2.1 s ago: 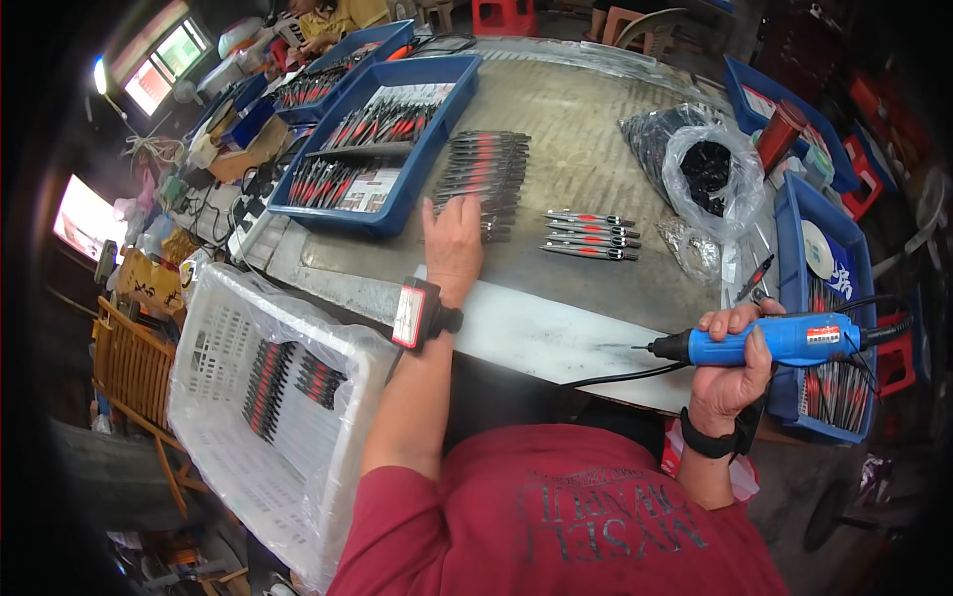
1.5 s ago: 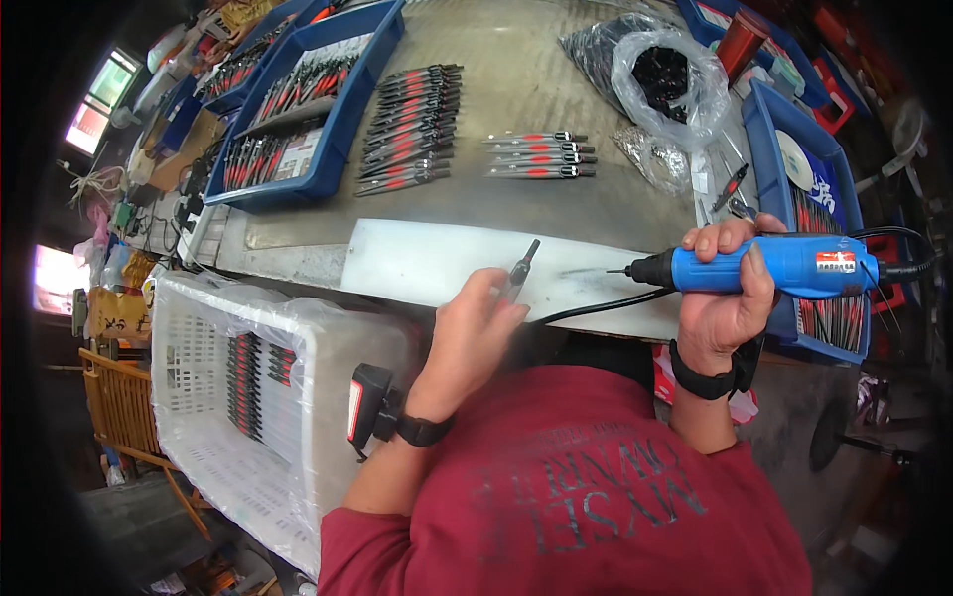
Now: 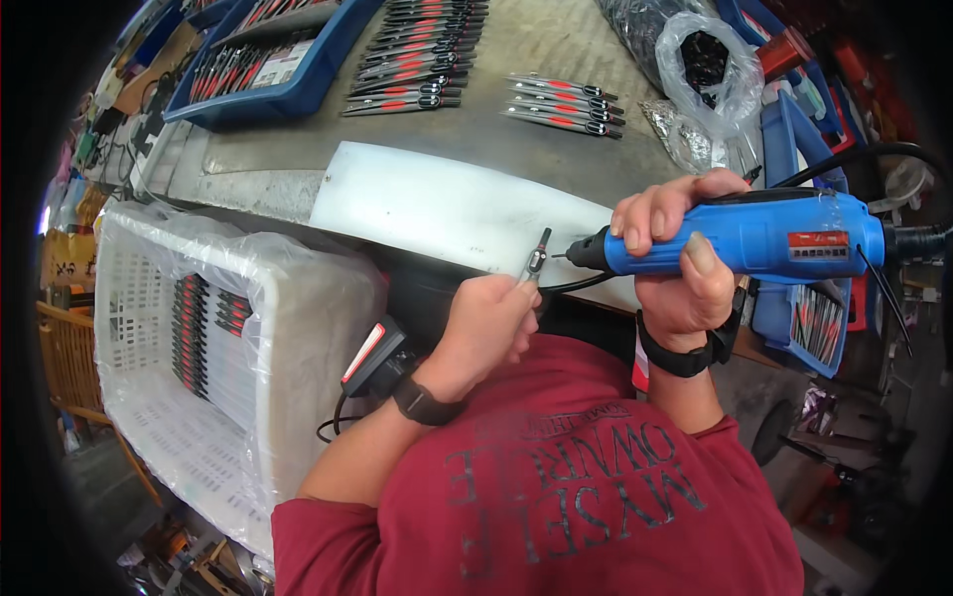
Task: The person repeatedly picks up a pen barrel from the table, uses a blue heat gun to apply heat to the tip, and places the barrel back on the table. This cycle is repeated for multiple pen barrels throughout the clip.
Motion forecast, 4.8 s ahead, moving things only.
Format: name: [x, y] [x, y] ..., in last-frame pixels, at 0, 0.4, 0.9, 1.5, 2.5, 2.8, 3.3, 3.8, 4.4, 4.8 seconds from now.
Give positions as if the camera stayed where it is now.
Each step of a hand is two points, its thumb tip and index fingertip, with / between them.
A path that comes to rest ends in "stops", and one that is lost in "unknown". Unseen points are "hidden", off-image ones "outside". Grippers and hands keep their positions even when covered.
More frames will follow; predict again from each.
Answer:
blue electric tool: [744, 237] [729, 227] [722, 226] [707, 179] [707, 195] [705, 192] [686, 161] [707, 180] [797, 274] [789, 273]
silver and red pen barrel: [530, 270] [532, 269] [534, 269] [537, 271] [534, 270] [534, 269] [534, 272] [529, 267] [566, 141] [575, 142]
left hand: [531, 285]/[536, 307] [534, 284]/[538, 310] [535, 285]/[539, 311] [535, 290]/[538, 317] [536, 282]/[538, 312] [537, 282]/[539, 313] [537, 289]/[538, 320] [535, 280]/[535, 310] [557, 157]/[549, 140] [558, 151]/[564, 140]
right hand: [688, 253]/[711, 164] [660, 241]/[686, 155] [633, 240]/[661, 150] [559, 207]/[591, 135] [593, 218]/[619, 134] [593, 216]/[617, 133] [536, 193]/[574, 118] [579, 194]/[628, 121] [764, 264]/[783, 213] [756, 264]/[775, 219]

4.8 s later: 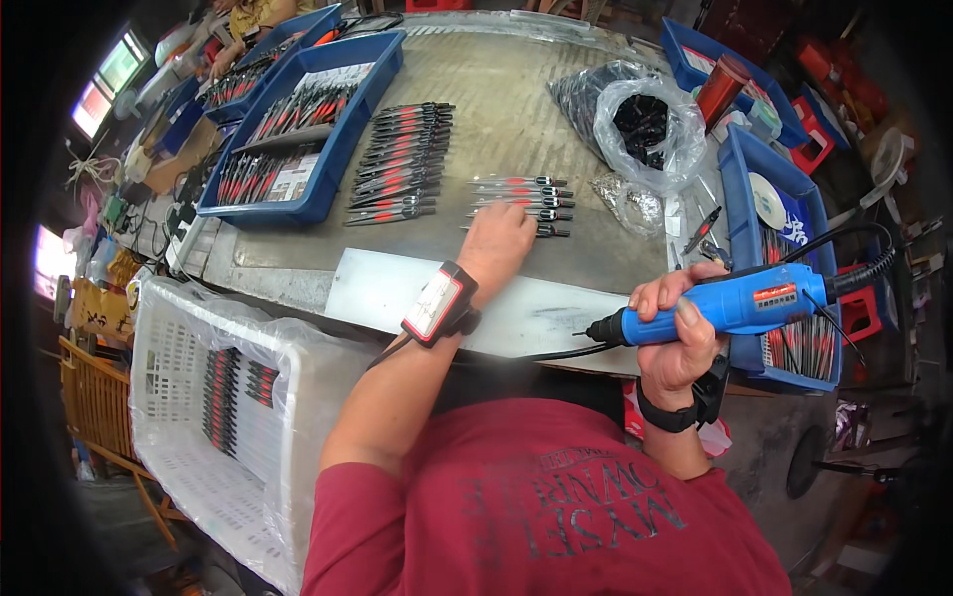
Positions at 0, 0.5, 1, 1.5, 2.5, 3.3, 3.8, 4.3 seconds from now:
blue electric tool: [719, 305] [716, 303] [711, 303] [705, 302] [703, 295] [659, 291] [623, 289] [609, 288]
silver and red pen barrel: [533, 229] [527, 222] [527, 215] [516, 209] stops
silver and red pen barrel: [387, 219] [387, 219] [387, 219] [397, 216] [492, 299] [495, 341] [497, 342] hidden
left hand: [523, 239]/[526, 228] [510, 228]/[519, 218] [509, 216]/[520, 203] [398, 218]/[392, 206] [493, 315]/[486, 300] [498, 357]/[505, 374] [501, 354]/[507, 376] unknown
right hand: [681, 306]/[699, 259] [675, 307]/[695, 259] [674, 309]/[693, 258] [677, 308]/[693, 252] [670, 300]/[686, 245] [616, 302]/[637, 237] [565, 311]/[590, 234] [549, 308]/[575, 232]

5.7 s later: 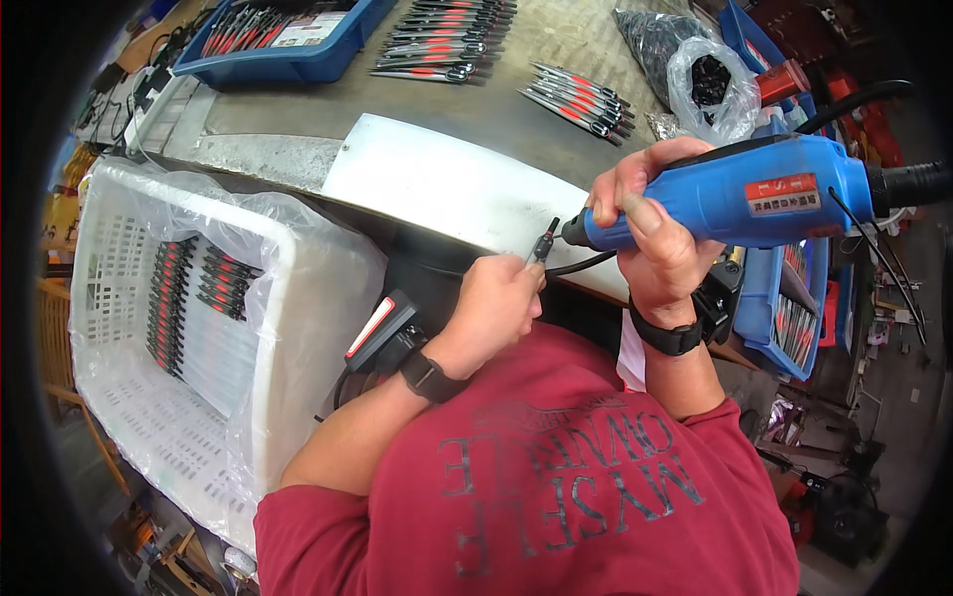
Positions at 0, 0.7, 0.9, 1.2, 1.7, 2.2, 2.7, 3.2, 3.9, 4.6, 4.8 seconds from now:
blue electric tool: [727, 197] [715, 188] [711, 185] [701, 158] [710, 177] [774, 268] [773, 276] [767, 271] [762, 271] stops
silver and red pen barrel: [538, 253] [538, 253] [538, 253] [537, 254] [539, 253] [552, 140] [582, 138] [588, 135] [575, 125] stops
silver and red pen barrel: [426, 74] [426, 74] [426, 74] [426, 74] [426, 74] [426, 74] [426, 74] [426, 74] [455, 80] [447, 83] [447, 83]
right hand: [626, 207]/[656, 135] [618, 199]/[633, 132] [600, 203]/[629, 134] [565, 186]/[600, 116] [599, 187]/[643, 119] [732, 250]/[762, 208] [734, 269]/[755, 225] [727, 265]/[749, 222] [733, 271]/[753, 219] stops

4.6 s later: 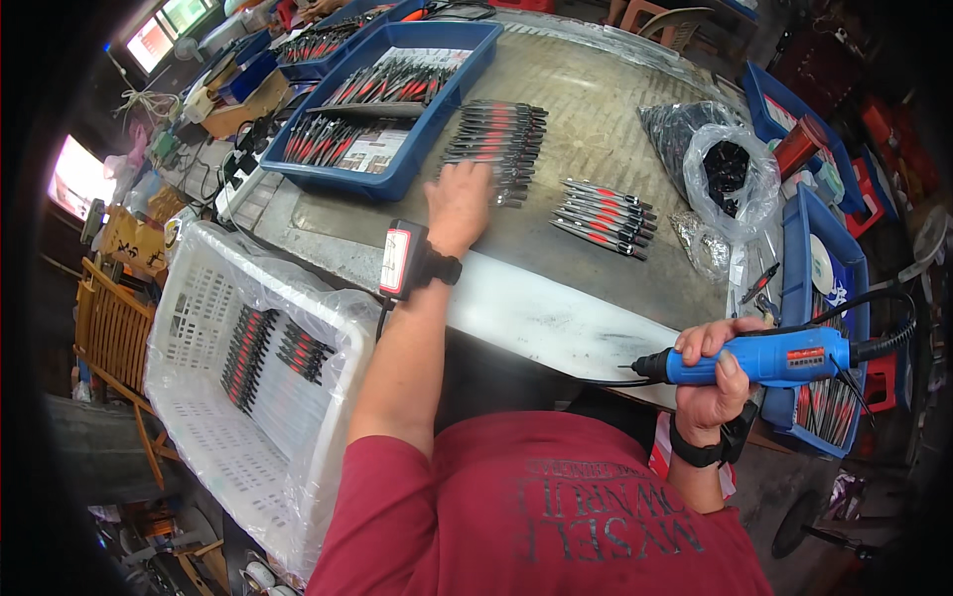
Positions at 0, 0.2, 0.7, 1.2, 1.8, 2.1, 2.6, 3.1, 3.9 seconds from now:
blue electric tool: [753, 359] [754, 358] [752, 356] [756, 356] [739, 353] [724, 347] [704, 341] [699, 335] [684, 307]
silver and red pen barrel: [493, 201] [493, 201] [495, 197] [563, 333] [563, 360] stops
left hand: [487, 190]/[485, 180] [489, 191]/[484, 181] [494, 189]/[489, 174] [559, 355]/[557, 334] [561, 373]/[564, 390] [564, 373]/[565, 392] stops
right hand: [723, 363]/[748, 308] [722, 362]/[748, 307] [720, 360]/[747, 308] [722, 358]/[746, 303] [700, 352]/[728, 296] [677, 357]/[706, 290] [647, 353]/[682, 280] [638, 345]/[668, 276] [585, 318]/[615, 272]

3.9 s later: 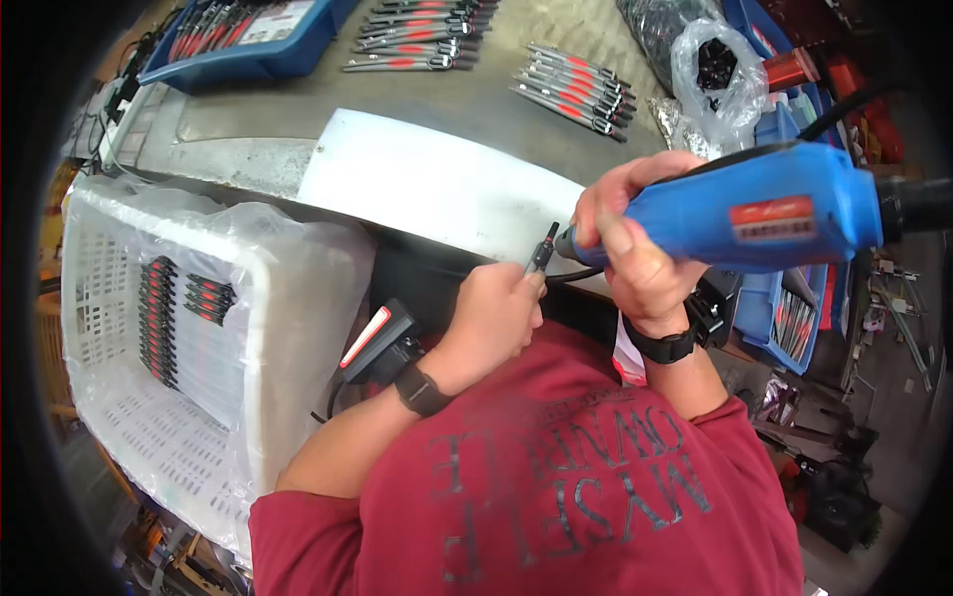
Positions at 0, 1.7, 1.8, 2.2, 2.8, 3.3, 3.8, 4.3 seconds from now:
blue electric tool: [733, 212] [726, 189] [739, 204] [791, 279] [788, 293] [780, 282] [777, 276] [778, 271]
silver and red pen barrel: [539, 261] [539, 260] [538, 261] [532, 173] [584, 135] [564, 125] stops
silver and red pen barrel: [405, 66] [405, 66] [405, 66] [405, 66] [405, 66] [405, 66] [415, 68] [518, 122]
left hand: [537, 277]/[539, 302] [539, 273]/[538, 302] [540, 273]/[537, 302] [520, 191]/[514, 204] [561, 137]/[563, 129] [525, 106]/[526, 97] [406, 79]/[402, 62] [494, 143]/[491, 116]
right hand: [596, 210]/[637, 152] [593, 208]/[636, 129] [607, 216]/[653, 136] [749, 265]/[777, 210] [743, 288]/[774, 234] [748, 284]/[774, 227] [743, 275]/[768, 221] [743, 274]/[767, 214]

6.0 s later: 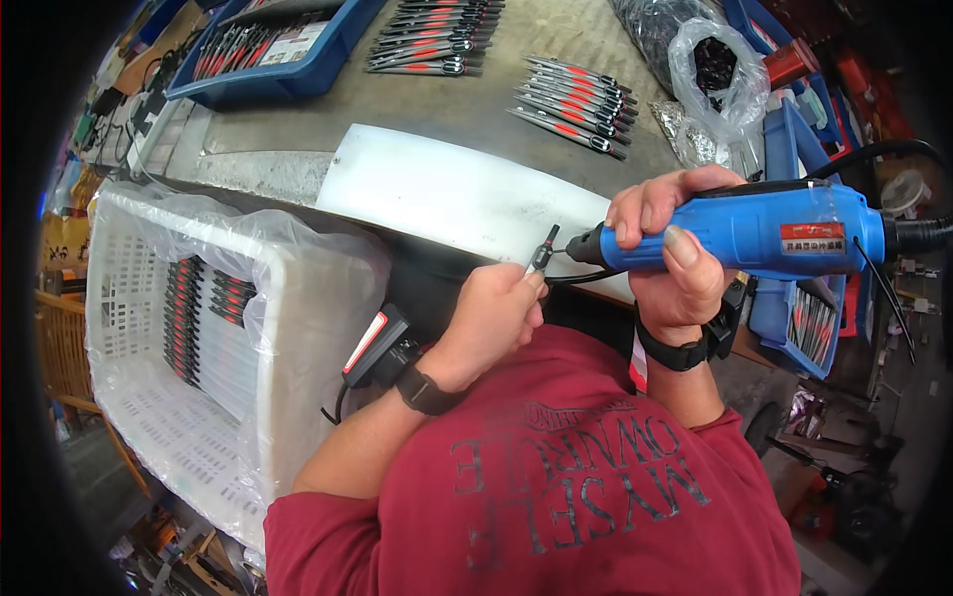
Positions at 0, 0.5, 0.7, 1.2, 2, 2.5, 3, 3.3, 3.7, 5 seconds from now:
blue electric tool: [740, 231] [731, 225] [730, 223] [723, 210] [729, 197] [712, 186] [712, 177] [683, 143] [717, 188] [789, 274]
silver and red pen barrel: [538, 262] [539, 262] [539, 262] [539, 263] [539, 261] [539, 261] [539, 262] [540, 264] [539, 260] [581, 155]
right hand: [668, 241]/[694, 153] [655, 236]/[682, 145] [650, 238]/[678, 145] [582, 228]/[619, 167] [590, 222]/[634, 133] [597, 218]/[621, 130] [567, 209]/[605, 129] [532, 199]/[552, 128] [589, 209]/[630, 123] [755, 272]/[777, 220]

